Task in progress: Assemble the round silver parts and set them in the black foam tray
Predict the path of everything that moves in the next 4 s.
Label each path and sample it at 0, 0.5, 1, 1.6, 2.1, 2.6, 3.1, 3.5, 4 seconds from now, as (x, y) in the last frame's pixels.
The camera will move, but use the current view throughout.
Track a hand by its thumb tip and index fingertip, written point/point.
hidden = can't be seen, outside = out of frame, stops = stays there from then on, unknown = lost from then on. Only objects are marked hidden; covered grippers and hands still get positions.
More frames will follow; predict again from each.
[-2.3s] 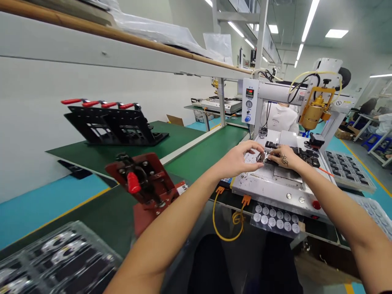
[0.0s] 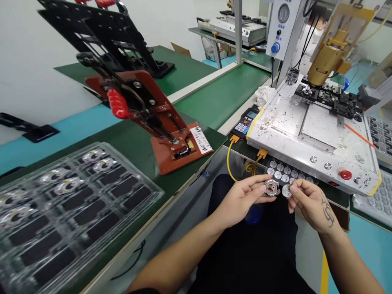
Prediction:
silver ring housing: (271, 188) (270, 191) (271, 193) (271, 189) (271, 184) (269, 184) (268, 186) (257, 185) (239, 154)
small silver disc: (286, 191) (276, 193) (272, 194) (272, 188) (271, 184) (269, 183) (268, 185) (258, 185) (239, 153)
left hand: (269, 187)/(274, 177) (270, 190)/(276, 178) (271, 192)/(278, 181) (271, 196)/(276, 182) (272, 189)/(269, 179) (272, 190)/(271, 189) (271, 190)/(269, 191) (255, 184)/(256, 180) (138, 68)/(112, 105)
right hand: (290, 187)/(291, 195) (280, 188)/(283, 196) (278, 190)/(280, 198) (275, 190)/(282, 196) (274, 183)/(275, 183) (272, 186)/(272, 184) (271, 189)/(271, 186) (260, 193)/(254, 178) (235, 162)/(235, 148)

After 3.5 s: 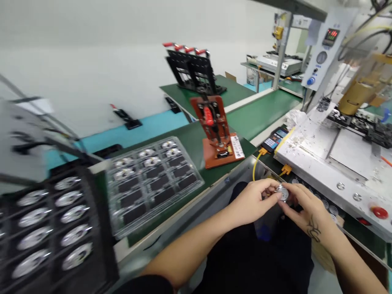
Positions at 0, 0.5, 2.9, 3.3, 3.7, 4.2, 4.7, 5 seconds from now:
silver ring housing: (282, 194) (271, 163) hidden hidden hidden hidden hidden hidden
silver ring housing: (172, 152) (172, 152) (172, 152) (172, 152) (169, 152) (216, 154) (303, 169) (359, 164)
small silver disc: (282, 194) (271, 162) hidden hidden hidden hidden hidden hidden
left hand: (280, 191)/(281, 188) (235, 102)/(213, 118) outside (34, 269)/(48, 270) (168, 151)/(166, 151) (209, 154)/(213, 156) (298, 170)/(304, 173) (328, 144)/(337, 132)
right hand: (283, 202)/(279, 186) (267, 168)/(268, 157) unknown

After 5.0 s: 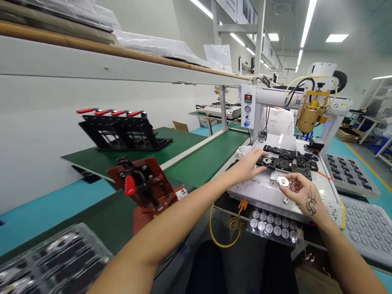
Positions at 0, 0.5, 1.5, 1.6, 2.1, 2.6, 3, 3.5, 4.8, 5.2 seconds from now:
silver ring housing: (267, 161) (266, 155) (249, 177) (246, 185) (240, 213) (241, 225) (241, 235) (237, 238) (236, 243) (237, 244)
silver ring housing: (284, 181) (294, 166) (267, 161) (266, 161) (266, 161) (266, 161) hidden hidden hidden hidden
small silver disc: hidden hidden hidden hidden hidden hidden (261, 229) (256, 234) (244, 244) (240, 246)
left hand: (266, 171)/(269, 159) (268, 162)/(269, 156) (249, 186)/(251, 172) (247, 194)/(249, 179) (243, 223)/(242, 207) (244, 236)/(244, 216) (239, 235)/(245, 223) (234, 237)/(242, 226) (235, 242)/(244, 228) (235, 244)/(245, 229)
right hand: (278, 188)/(283, 180) (290, 171)/(294, 167) (272, 158)/(273, 157) (291, 162)/(289, 161) (328, 199)/(331, 199) (316, 191)/(321, 195) (262, 225)/(260, 224) (255, 228)/(258, 228) (247, 237)/(252, 245) (245, 239)/(249, 247)

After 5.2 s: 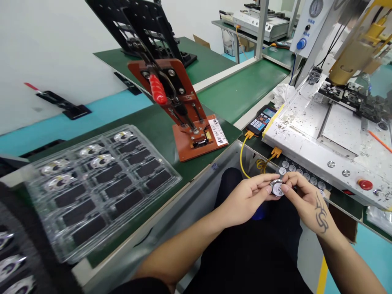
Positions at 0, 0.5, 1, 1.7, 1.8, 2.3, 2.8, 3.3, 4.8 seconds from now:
silver ring housing: (277, 188) (278, 188) (272, 186) (269, 177) (269, 178) (259, 174) (259, 142) (225, 134) hidden
small silver disc: (278, 189) (278, 188) (274, 184) (269, 177) (269, 178) (259, 174) (259, 141) (225, 133) hidden
left hand: (278, 188)/(284, 176) (279, 191)/(285, 178) (274, 192)/(279, 168) (276, 184)/(269, 183) (274, 183)/(268, 183) (250, 166)/(248, 155) (166, 9)/(156, 62) (176, 130)/(178, 134) unknown
right hand: (283, 185)/(285, 193) (283, 186)/(285, 193) (277, 189)/(272, 186) (273, 180)/(274, 179) (271, 182)/(273, 173) (261, 181)/(254, 165) (256, 150)/(256, 134) (223, 141)/(221, 131) unknown

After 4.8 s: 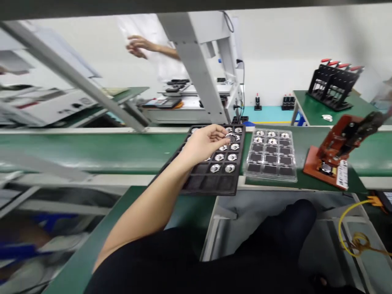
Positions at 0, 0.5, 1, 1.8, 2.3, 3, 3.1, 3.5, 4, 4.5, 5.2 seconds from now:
silver ring housing: (229, 137) (199, 170) hidden hidden hidden hidden hidden hidden hidden hidden hidden
silver ring housing: (272, 141) (272, 141) (296, 158) outside outside outside outside outside outside stops
left hand: (233, 141)/(227, 136) (199, 170)/(199, 173) unknown

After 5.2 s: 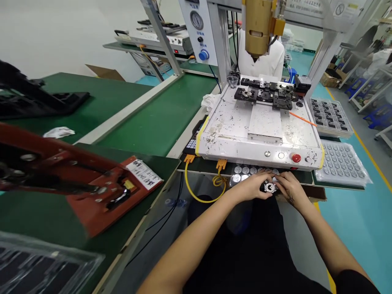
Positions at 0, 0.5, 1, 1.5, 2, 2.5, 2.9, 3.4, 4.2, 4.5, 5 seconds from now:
silver ring housing: (269, 187) (270, 188) (266, 187) (240, 196) (236, 201) (237, 202) (239, 202) (238, 200) (224, 197) (221, 201) (200, 195)
small silver disc: hidden hidden (286, 185) (259, 188) (251, 196) (239, 203) (240, 202) (240, 199) (225, 196) (223, 199) (203, 191)
left hand: (271, 196)/(273, 186) (271, 196)/(272, 186) (269, 197)/(268, 183) (238, 196)/(243, 183) (232, 200)/(241, 187) (234, 204)/(243, 187) (238, 204)/(246, 188) (239, 207)/(242, 185) (226, 202)/(228, 200) (221, 202)/(224, 201) outside
right hand: (277, 182)/(271, 179) (284, 192)/(281, 192) (287, 184)/(284, 179) (260, 186)/(262, 186) (253, 192)/(258, 199) (244, 197)/(250, 203) (245, 197)/(250, 203) (243, 201)/(240, 195) (226, 199)/(232, 198) (224, 208)/(223, 189) (210, 197)/(196, 188)

